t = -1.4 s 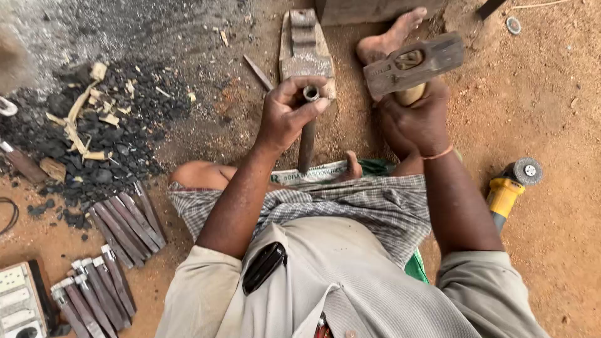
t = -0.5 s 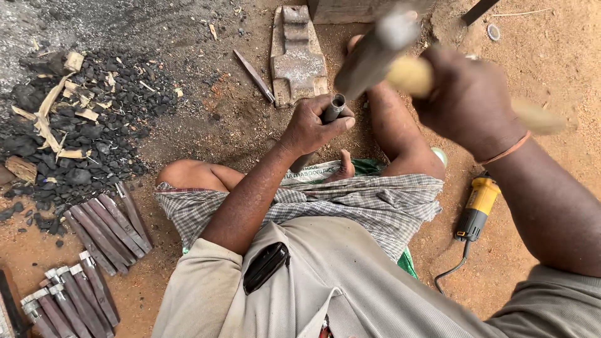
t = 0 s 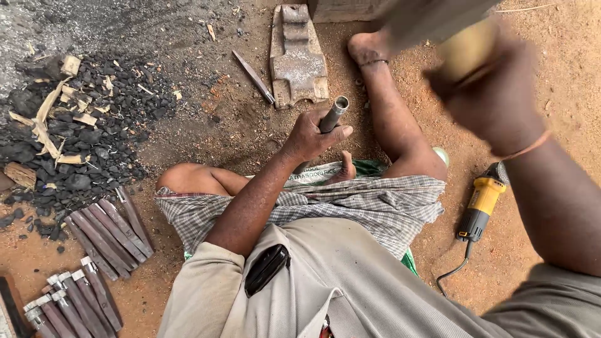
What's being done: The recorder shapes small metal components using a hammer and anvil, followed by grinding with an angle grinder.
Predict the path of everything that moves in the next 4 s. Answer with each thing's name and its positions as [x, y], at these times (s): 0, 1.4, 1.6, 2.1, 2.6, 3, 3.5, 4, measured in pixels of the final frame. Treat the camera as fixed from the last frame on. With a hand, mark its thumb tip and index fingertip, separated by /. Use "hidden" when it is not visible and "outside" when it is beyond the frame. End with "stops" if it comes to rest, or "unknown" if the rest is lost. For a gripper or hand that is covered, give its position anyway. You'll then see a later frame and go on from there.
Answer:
wooden-handled hammer: [462, 47] [466, 162] [443, 147] [385, 131] [420, 67] [333, 88] [331, 102] [329, 99]
long dark tapered rod: [319, 133] [231, 124] [233, 127] [233, 127] [234, 132] [235, 128] [246, 125] [246, 125]
small metal ring: [342, 103] [289, 81] [290, 82] [289, 80] [289, 84] stops
left hand: [349, 131]/[334, 134] [251, 117]/[238, 108] [257, 121]/[243, 112] [256, 119]/[243, 114] [257, 122]/[244, 119] [255, 118]/[244, 116] [255, 75]/[245, 82] [254, 93]/[242, 92]
right hand: [424, 68]/[450, 36] [399, 170]/[413, 159] [393, 165]/[405, 154] [368, 159]/[377, 147] [362, 73]/[384, 64] [328, 121]/[337, 110] [331, 126]/[344, 119] [327, 120]/[341, 117]

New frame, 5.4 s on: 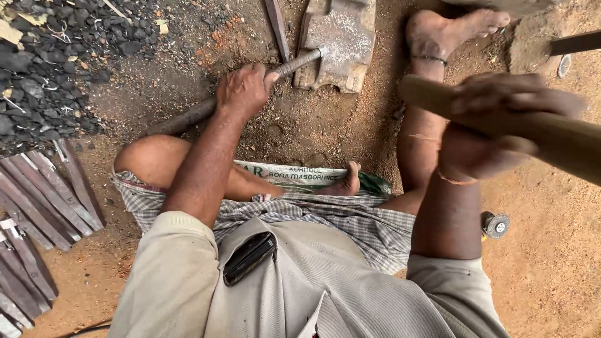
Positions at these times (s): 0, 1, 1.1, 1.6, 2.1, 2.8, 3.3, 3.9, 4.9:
wooden-handled hammer: [540, 131] [406, 83] [512, 98] [372, 75] [356, 84] [367, 78] [379, 91] [382, 95] [524, 107]
long dark tapered rod: [235, 94] [232, 96] [235, 95] [238, 95] [242, 100] [241, 102] [244, 102] [241, 103] [238, 104]
left hand: [271, 78]/[258, 81] [282, 80]/[263, 84] [276, 75]/[260, 81] [278, 79]/[264, 81] [281, 83]/[267, 89] [283, 82]/[270, 80] [282, 83]/[272, 82] [287, 86]/[271, 67] [285, 81]/[272, 92]
right hand: [517, 146]/[510, 100] [380, 119]/[378, 113] [434, 132]/[426, 114] [352, 111]/[363, 107] [355, 109]/[361, 109] [354, 123]/[362, 110] [362, 110]/[375, 99] [360, 108]/[378, 98] [463, 84]/[491, 80]

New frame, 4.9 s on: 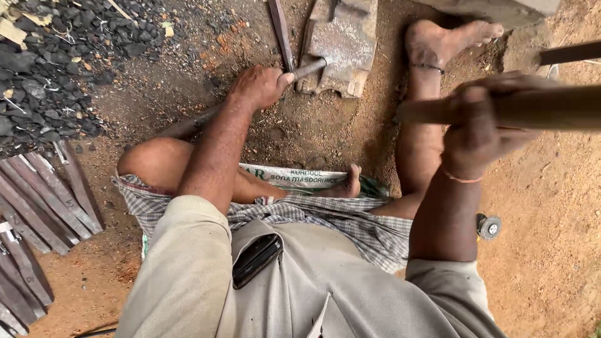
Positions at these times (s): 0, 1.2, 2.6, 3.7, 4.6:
wooden-handled hammer: [535, 108] [455, 59] [534, 118] [458, 89] [356, 87]
long dark tapered rod: [242, 101] [240, 95] [238, 94] [239, 93] [250, 89]
left hand: [289, 80]/[276, 90] [286, 72]/[274, 60] [292, 73]/[278, 78] [292, 75]/[281, 65] [298, 78]/[281, 66]
right hand: [475, 84]/[503, 81] [394, 100]/[401, 99] [476, 81]/[505, 78] [399, 119]/[408, 107] [352, 129]/[364, 121]

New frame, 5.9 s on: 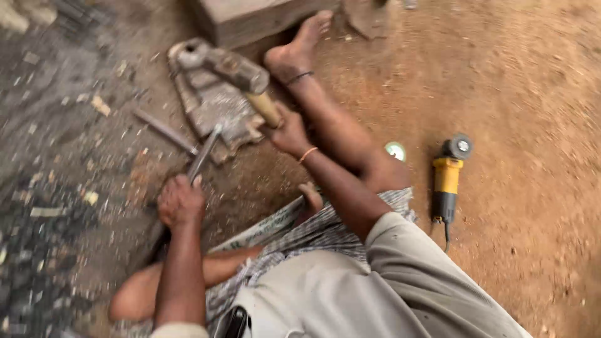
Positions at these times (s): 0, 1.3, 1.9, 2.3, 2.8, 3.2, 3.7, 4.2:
wooden-handled hammer: [258, 97] [322, 89] [320, 96] [257, 121] [284, 118] [306, 98] [255, 115] [252, 133]
right hand: [256, 127]/[264, 110] [341, 75]/[337, 82] [278, 133]/[282, 122] [269, 155]/[269, 142] [273, 129]/[272, 124] [274, 110]/[276, 97] [264, 151]/[265, 138] [277, 153]/[275, 136]

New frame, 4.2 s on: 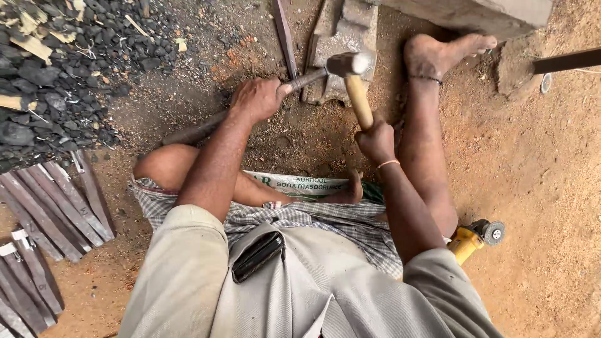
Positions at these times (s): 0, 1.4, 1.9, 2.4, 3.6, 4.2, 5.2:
wooden-handled hammer: [358, 97] [367, 96] [383, 98] [536, 132] [495, 116] [481, 95] [366, 92]
small metal ring: hidden [329, 75] [328, 72] [329, 70] [328, 72] [329, 66] [330, 62]
left hand: [288, 91]/[276, 95] [287, 90]/[278, 81] [292, 92]/[277, 98] [292, 91]/[284, 93] [291, 88]/[282, 89] [293, 80]/[282, 83] [296, 81]/[279, 74]
right hand: [365, 130]/[374, 114] [359, 135]/[368, 123] [372, 128]/[379, 122] [488, 88]/[511, 95] [413, 130]/[422, 124] [411, 119]/[416, 119] [351, 130]/[360, 126]

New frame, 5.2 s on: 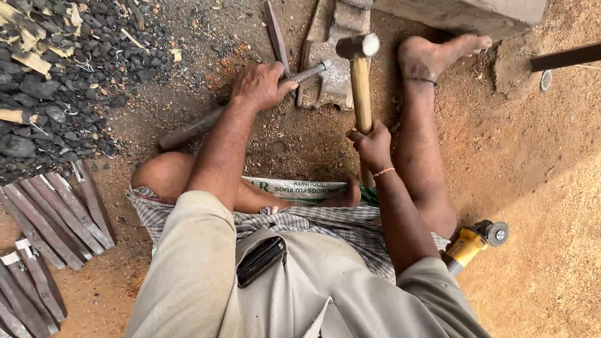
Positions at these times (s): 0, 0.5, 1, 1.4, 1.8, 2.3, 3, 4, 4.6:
wooden-handled hammer: [362, 94] [381, 162] [383, 164] [379, 170] [379, 170] [379, 170] [379, 170] [379, 166] outside
long dark tapered rod: [244, 105] [245, 114] [246, 116] [250, 118] [272, 105] [310, 138] [315, 150] [316, 175] [302, 133]
small metal ring: [326, 65] [327, 69] [329, 72] [334, 78] [362, 50] [397, 113] hidden [336, 165] [334, 109]
left hand: [293, 86]/[276, 79] [320, 72]/[328, 61] [315, 91]/[307, 63] [294, 105]/[282, 91] [314, 97]/[303, 85] [339, 129]/[328, 111] [327, 148]/[316, 130] [346, 172]/[344, 153] [335, 138]/[320, 130]
right hand: [349, 132]/[358, 127] [370, 189]/[370, 180] [366, 169]/[382, 155] [337, 79]/[338, 63] [364, 51]/[373, 32] [383, 127]/[416, 103] [357, 167]/[373, 157] [370, 157]/[390, 139] outside

